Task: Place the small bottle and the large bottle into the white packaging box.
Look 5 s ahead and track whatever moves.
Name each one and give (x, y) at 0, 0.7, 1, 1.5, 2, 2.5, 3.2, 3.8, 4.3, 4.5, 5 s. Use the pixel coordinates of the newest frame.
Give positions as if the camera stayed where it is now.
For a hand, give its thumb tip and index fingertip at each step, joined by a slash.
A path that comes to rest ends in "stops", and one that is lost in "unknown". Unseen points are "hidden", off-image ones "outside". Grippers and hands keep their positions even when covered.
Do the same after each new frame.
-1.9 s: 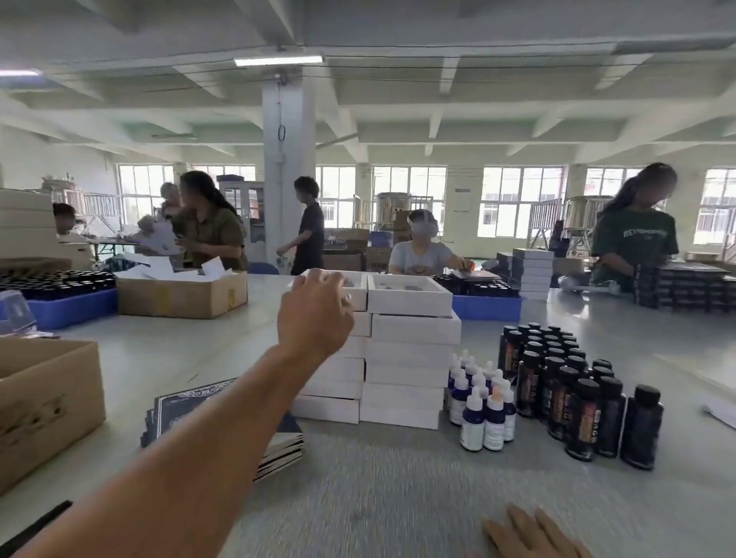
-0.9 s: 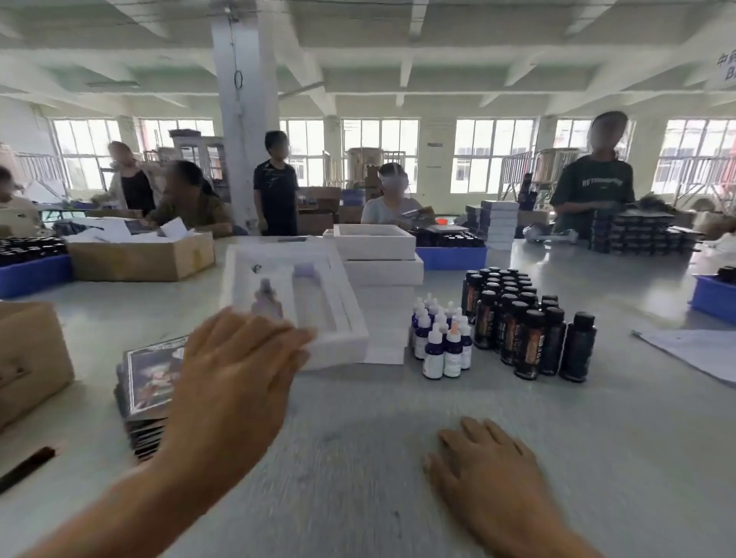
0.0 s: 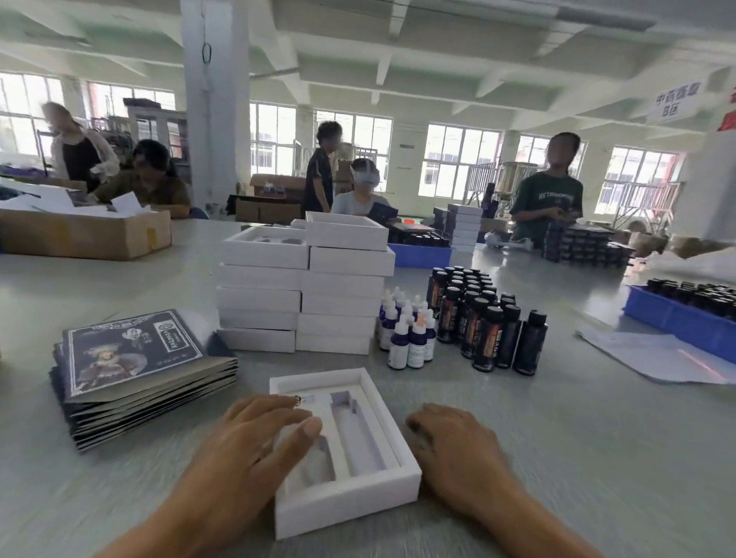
white foam packaging tray: (343, 449) (351, 443) (350, 439) (363, 454) (340, 457) (343, 457) (368, 452) (450, 426) (452, 425) (455, 425) (408, 407)
small blue dropper bottle: (416, 345) (419, 345) (418, 344) (393, 356) (324, 459) (328, 464) (354, 471) (429, 440) (432, 442) (435, 442) (396, 415)
large black bottle: (530, 343) (530, 343) (530, 343) (530, 343) (530, 343) (530, 343) (530, 343) (530, 343) (530, 344) (536, 348) (427, 380)
left hand: (309, 424)/(320, 417) (310, 436)/(331, 416) (309, 425)/(324, 422) (301, 428)/(316, 411) (298, 432)/(312, 412) (299, 434)/(312, 413) (367, 550)/(378, 456) (449, 490)/(451, 415) (453, 476)/(443, 436) (460, 491)/(458, 436) (410, 452)/(405, 386)
right hand: (400, 430)/(407, 429) (415, 357)/(422, 353) (410, 348)/(419, 354) (386, 364)/(401, 365) (307, 452)/(320, 415) (321, 463)/(338, 464) (394, 405)/(381, 404) (524, 369)/(542, 368) (519, 361)/(528, 359) (521, 365)/(533, 365) (427, 390)/(439, 362)

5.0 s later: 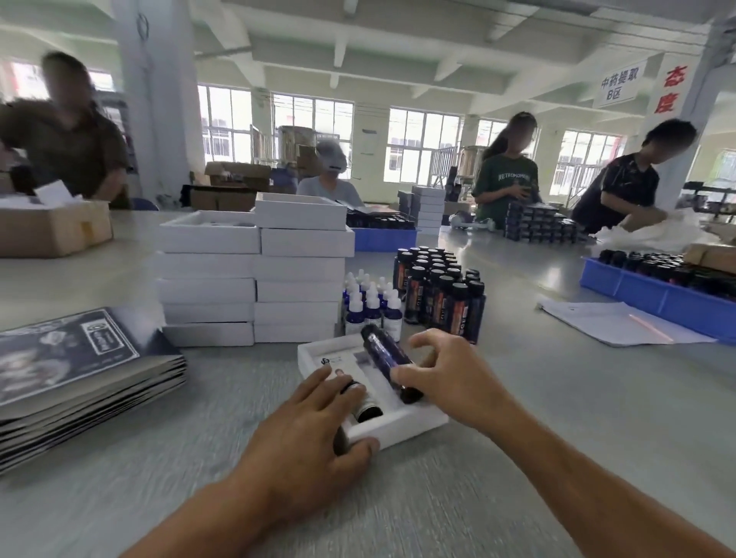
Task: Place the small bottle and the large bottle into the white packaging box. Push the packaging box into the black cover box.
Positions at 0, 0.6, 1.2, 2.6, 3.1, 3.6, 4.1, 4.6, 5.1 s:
white foam packaging tray: (370, 391) (358, 388) (360, 393) hidden hidden hidden (335, 436) (413, 427) (437, 427)
small blue dropper bottle: (359, 400) (358, 402) (358, 404) (360, 442) stops
large black bottle: (390, 361) (379, 374) (378, 380) (342, 408) stops
black printed cover sleeve: (60, 357) (60, 357) (60, 357) (60, 357) (79, 353) (96, 350) (113, 347) (240, 407) (250, 397)
stack of flat black printed sleeves: (75, 391) (75, 391) (75, 391) (75, 391) (66, 394) (53, 397) (32, 403) stops
left hand: (374, 439)/(367, 369) (373, 437)/(360, 368) (378, 443)/(360, 379) (209, 321)/(190, 293) unknown
right hand: (390, 371)/(402, 341) (375, 375)/(384, 366) (384, 385)/(382, 369) unknown

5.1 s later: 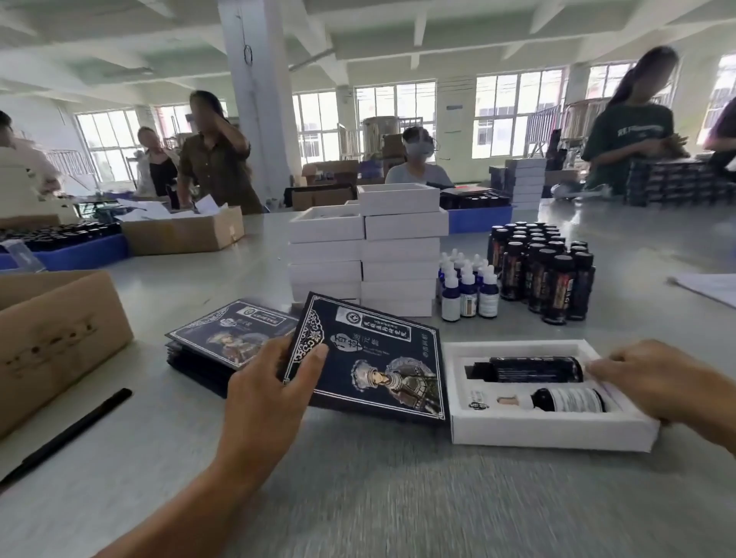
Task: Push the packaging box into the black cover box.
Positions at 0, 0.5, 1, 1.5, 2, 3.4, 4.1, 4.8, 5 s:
white foam packaging tray: (543, 395) (531, 375) (514, 376) (511, 394) (526, 407) (519, 385) (511, 399) (538, 415) (539, 415)
black printed cover sleeve: (368, 359) (355, 375) (355, 373) (355, 375) (355, 376) (355, 373) (351, 378) (366, 394) (366, 394)
left hand: (320, 349)/(312, 343) (310, 357)/(295, 345) (307, 354)/(292, 342) (306, 354)/(286, 339) (306, 357)/(292, 348) (304, 358)/(295, 350) (302, 358)/(294, 351) (314, 380)/(316, 355) (314, 381)/(315, 357)
right hand: (585, 364)/(601, 394) (582, 358)/(597, 383) (568, 358)/(586, 386) (559, 375)/(565, 394) (569, 380)/(575, 398) (577, 379)/(588, 386) (563, 390)/(566, 398) (595, 409)/(601, 415) (598, 407)/(610, 419)

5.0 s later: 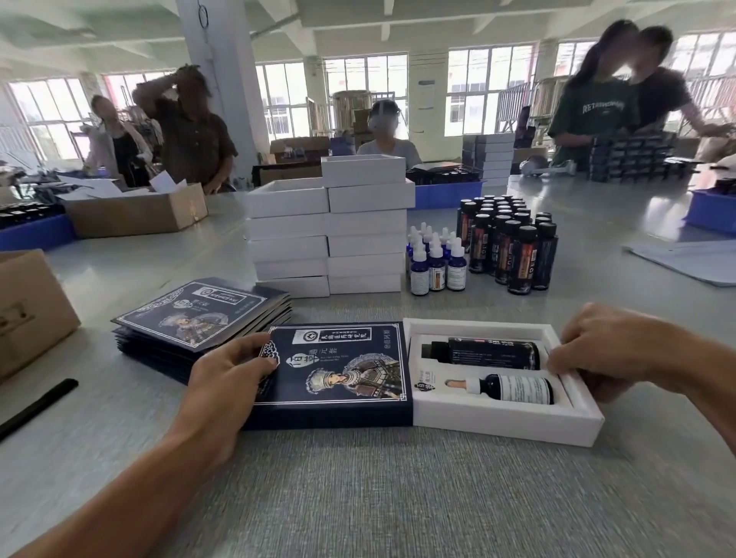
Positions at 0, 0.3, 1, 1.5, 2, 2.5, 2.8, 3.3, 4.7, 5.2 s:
white foam packaging tray: (500, 381) (502, 382) (493, 377) (502, 375) (503, 375) (504, 378) (503, 378) (499, 379) (504, 366) (503, 357)
black printed cover sleeve: (333, 370) (332, 375) (328, 373) (331, 373) (331, 373) (328, 376) stops
left hand: (275, 360)/(275, 335) (274, 364)/(279, 338) (277, 362)/(279, 333) (279, 361)/(280, 332) (281, 362)/(284, 333) (287, 366)/(287, 333) stops
right hand: (555, 370)/(565, 381) (558, 372)/(569, 383) (543, 365)/(540, 369) (553, 360)/(540, 360) (551, 360)/(540, 359) (550, 363)/(541, 362) (549, 361)/(540, 360) (534, 341)/(531, 348) (552, 338)/(538, 332) (556, 337)/(543, 334)

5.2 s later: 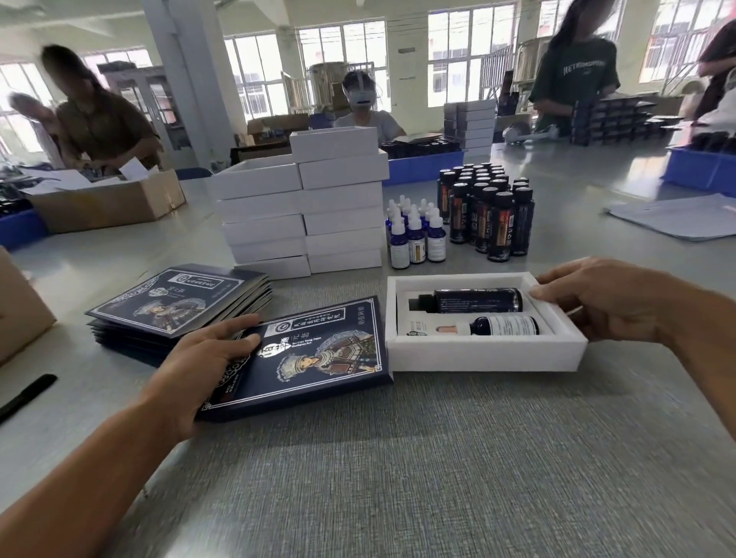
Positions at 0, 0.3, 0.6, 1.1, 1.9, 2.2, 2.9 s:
white foam packaging tray: (481, 322) (478, 334) (475, 336) (478, 345) (483, 354) (469, 353) (432, 369)
black printed cover sleeve: (305, 357) (305, 359) (305, 355) (309, 361) (319, 370) (318, 369) (338, 373)
left hand: (258, 339)/(267, 316) (257, 338)/(266, 315) (255, 334)/(260, 309) (261, 336)/(266, 310) (267, 336)/(272, 314) (270, 337)/(275, 315) (294, 336)/(295, 308)
right hand: (531, 299)/(519, 297) (523, 307)/(513, 300) (520, 309)/(510, 301) (510, 314)/(496, 297) (519, 319)/(520, 326) (496, 319)/(495, 327) (410, 341)/(405, 349)

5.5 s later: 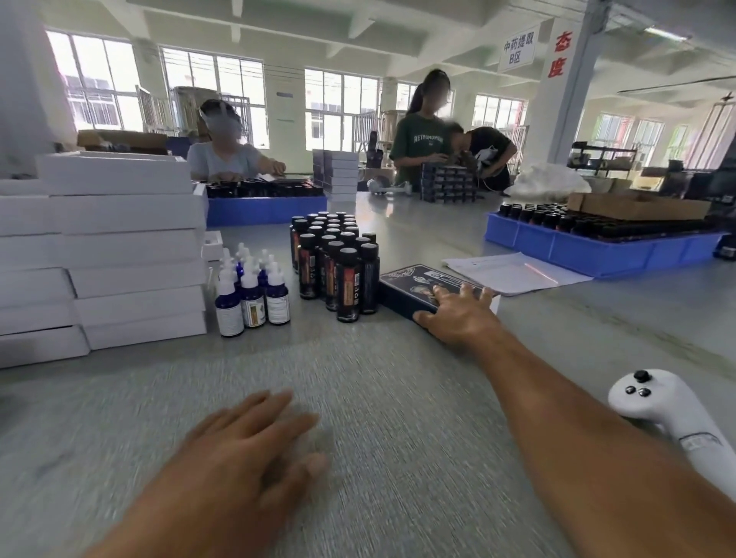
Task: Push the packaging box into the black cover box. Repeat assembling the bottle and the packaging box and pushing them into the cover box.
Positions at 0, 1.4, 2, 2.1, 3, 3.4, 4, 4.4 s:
white foam packaging tray: (496, 304) (474, 314) stops
white foam packaging tray: (115, 174) (115, 174) (115, 174) (132, 166) (183, 411) (208, 412) (231, 421) (229, 418)
left hand: (319, 457)/(336, 399) outside/(183, 533) (113, 235)/(103, 185) (110, 174)/(92, 123) (134, 504)/(157, 458) (113, 367)/(134, 359) (126, 396)/(156, 384) (126, 392)/(154, 394)
right hand: (414, 312)/(438, 283) (291, 349)/(293, 347) (251, 354)/(262, 361) (251, 354)/(259, 360) (266, 355)/(277, 369) (274, 357)/(277, 364) (270, 303)/(310, 288) (262, 313)/(278, 303)

